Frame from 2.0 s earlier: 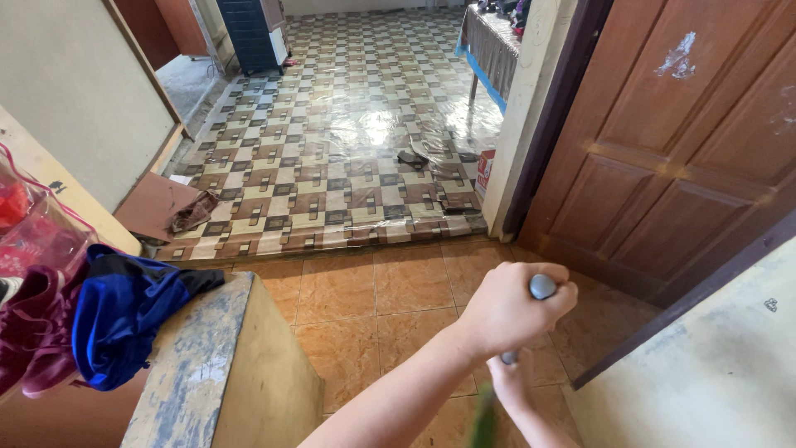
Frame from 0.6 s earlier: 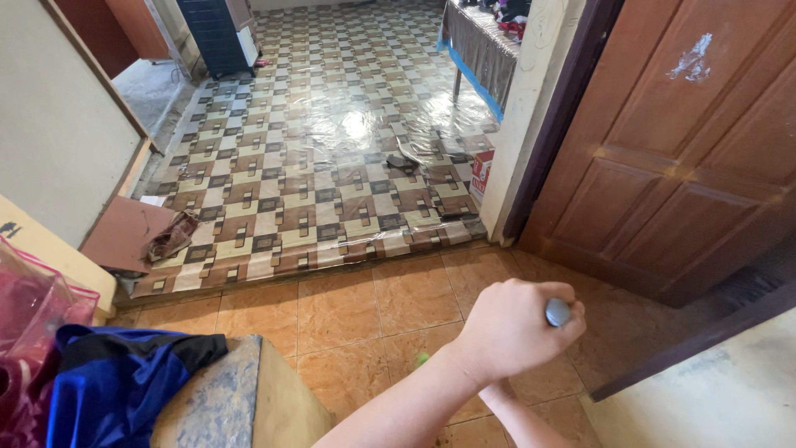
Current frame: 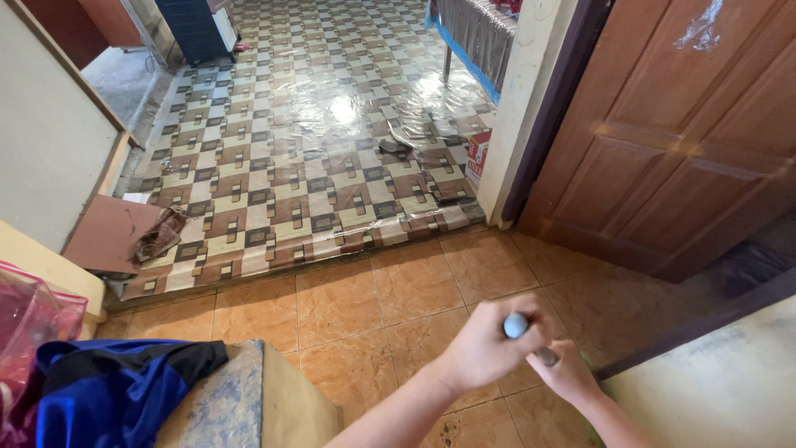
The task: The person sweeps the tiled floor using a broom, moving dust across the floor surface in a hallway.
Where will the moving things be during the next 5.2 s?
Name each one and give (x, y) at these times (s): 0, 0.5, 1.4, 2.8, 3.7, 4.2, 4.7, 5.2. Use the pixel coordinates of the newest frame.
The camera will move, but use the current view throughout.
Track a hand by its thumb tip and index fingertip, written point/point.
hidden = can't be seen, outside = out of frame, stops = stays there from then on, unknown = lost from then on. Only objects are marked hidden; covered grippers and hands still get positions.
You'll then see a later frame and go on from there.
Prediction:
green broom with grey handle: (551, 358) (517, 345) (612, 258) (622, 203) (641, 236) (613, 154) (660, 212) (634, 159)
left hand: (550, 330)/(542, 335) (593, 288)/(581, 297) (639, 222)/(634, 228) (707, 116)/(690, 132) (645, 188)/(638, 198) (684, 70)/(663, 91) (651, 166)/(649, 175) (687, 73)/(680, 87)
right hand: (526, 352)/(535, 362) (543, 297)/(535, 303) (580, 276)/(575, 275) (579, 197)/(564, 182) (611, 253)/(614, 263) (580, 156)/(573, 148) (634, 229)/(637, 239) (594, 183)/(599, 190)

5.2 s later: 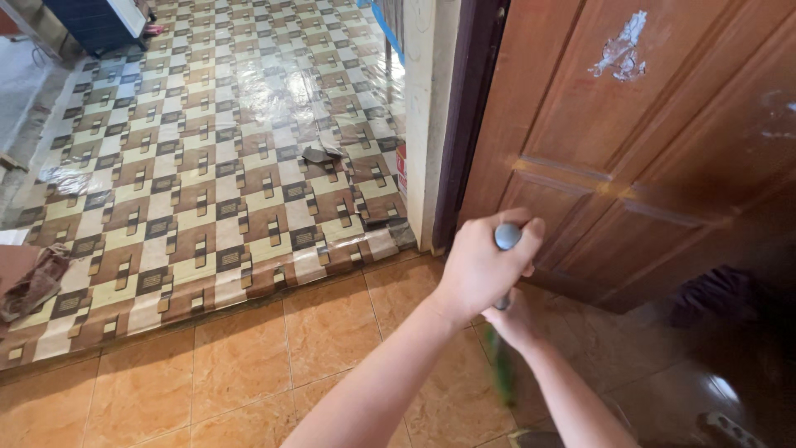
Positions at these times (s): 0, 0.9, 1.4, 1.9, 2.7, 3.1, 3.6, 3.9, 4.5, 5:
green broom with grey handle: (501, 305) (580, 340) (534, 281) (595, 306) (527, 272) (582, 322) (529, 271) (529, 245) (602, 344) (556, 270)
left hand: (541, 230)/(542, 237) (561, 300)/(562, 307) (596, 185)/(591, 199) (589, 275)/(587, 282) (594, 204)/(585, 213) (562, 285)/(565, 290) (590, 197)/(581, 209) (591, 167)/(577, 185) (594, 287)/(590, 299) (617, 179)/(606, 202)
right hand: (474, 302)/(482, 309) (560, 345)/(571, 354) (503, 279)/(518, 298) (568, 305)/(574, 313) (496, 263)/(498, 270) (559, 322)/(565, 330) (502, 254)/(495, 248) (508, 234)/(510, 223) (582, 348)/(590, 362) (532, 271)/(540, 285)

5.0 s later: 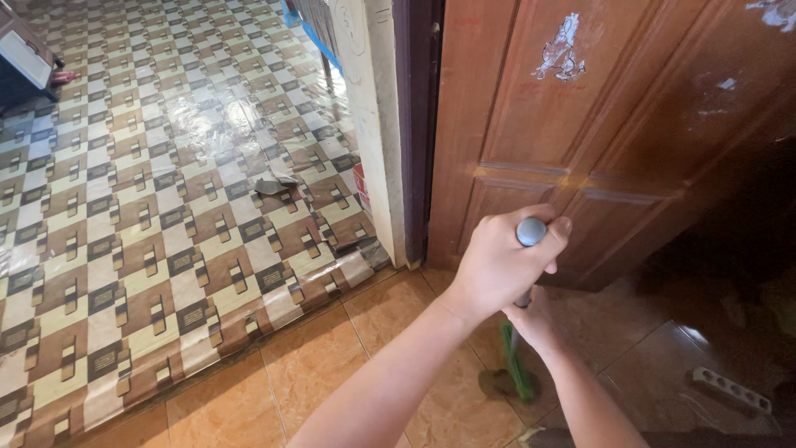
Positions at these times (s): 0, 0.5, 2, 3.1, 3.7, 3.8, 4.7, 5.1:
green broom with grey handle: (521, 302) (591, 303) (455, 275) (369, 341) (304, 374) (317, 368) outside outside
left hand: (565, 224)/(558, 243) (580, 273)/(580, 283) (460, 257)/(460, 265) (336, 360)/(338, 371) (362, 335)/(360, 348) (367, 341)/(365, 350) (390, 447)/outside outside
right hand: (497, 294)/(508, 305) (570, 303)/(579, 314) (441, 279)/(441, 279) (377, 336)/(382, 337) (280, 363)/(292, 362) (295, 365)/(300, 354) (327, 423)/(310, 405) outside

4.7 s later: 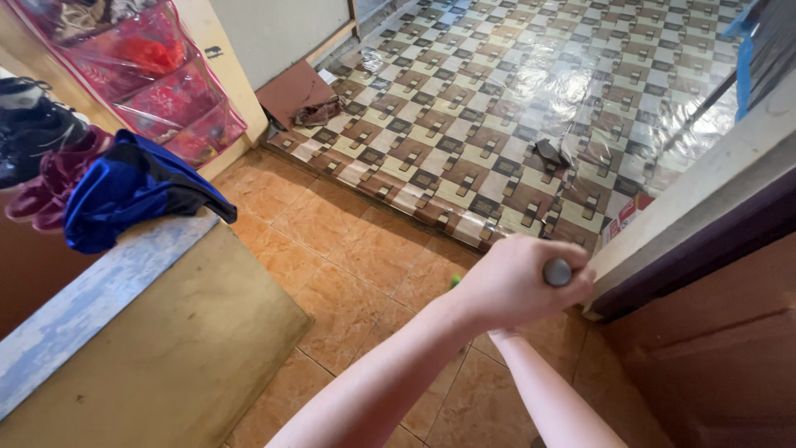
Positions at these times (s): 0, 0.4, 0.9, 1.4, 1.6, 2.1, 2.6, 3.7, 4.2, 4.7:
green broom with grey handle: (500, 289) (462, 314) (402, 317) (370, 329) (374, 357) (346, 304) (336, 357) (419, 297) (483, 259) (554, 283)
left hand: (589, 275)/(566, 293) (489, 274)/(486, 283) (428, 292)/(433, 294) (365, 272)/(373, 284) (364, 272)/(374, 283) (394, 343)/(384, 351) (335, 258)/(350, 272) (477, 266)/(476, 283) (538, 187)/(537, 203) (573, 221)/(575, 230)
right hand: (490, 275)/(488, 258) (460, 280)/(462, 280) (405, 284)/(420, 280) (376, 303)/(380, 317) (384, 334)/(388, 356) (355, 269)/(360, 292) (349, 330)/(355, 357) (389, 286)/(393, 289) (460, 253)/(464, 261) (532, 283)/(534, 292)

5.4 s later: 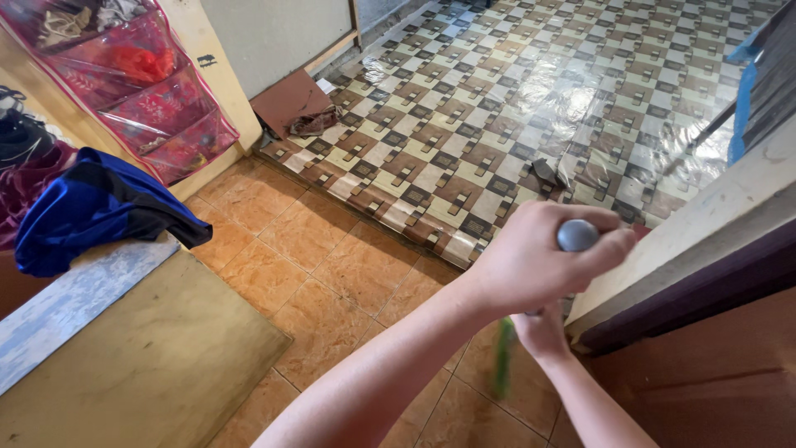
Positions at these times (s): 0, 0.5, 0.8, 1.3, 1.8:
green broom with grey handle: (532, 309) (563, 349) (512, 299) (556, 300) (471, 243)
left hand: (621, 245)/(617, 256) (605, 301)/(597, 313) (648, 297)/(632, 305) (577, 250)/(574, 264) (491, 183)/(486, 197)
right hand: (503, 294)/(505, 290) (540, 327)/(544, 314) (482, 283)/(488, 282) (523, 294)/(523, 292) (459, 226)/(455, 224)

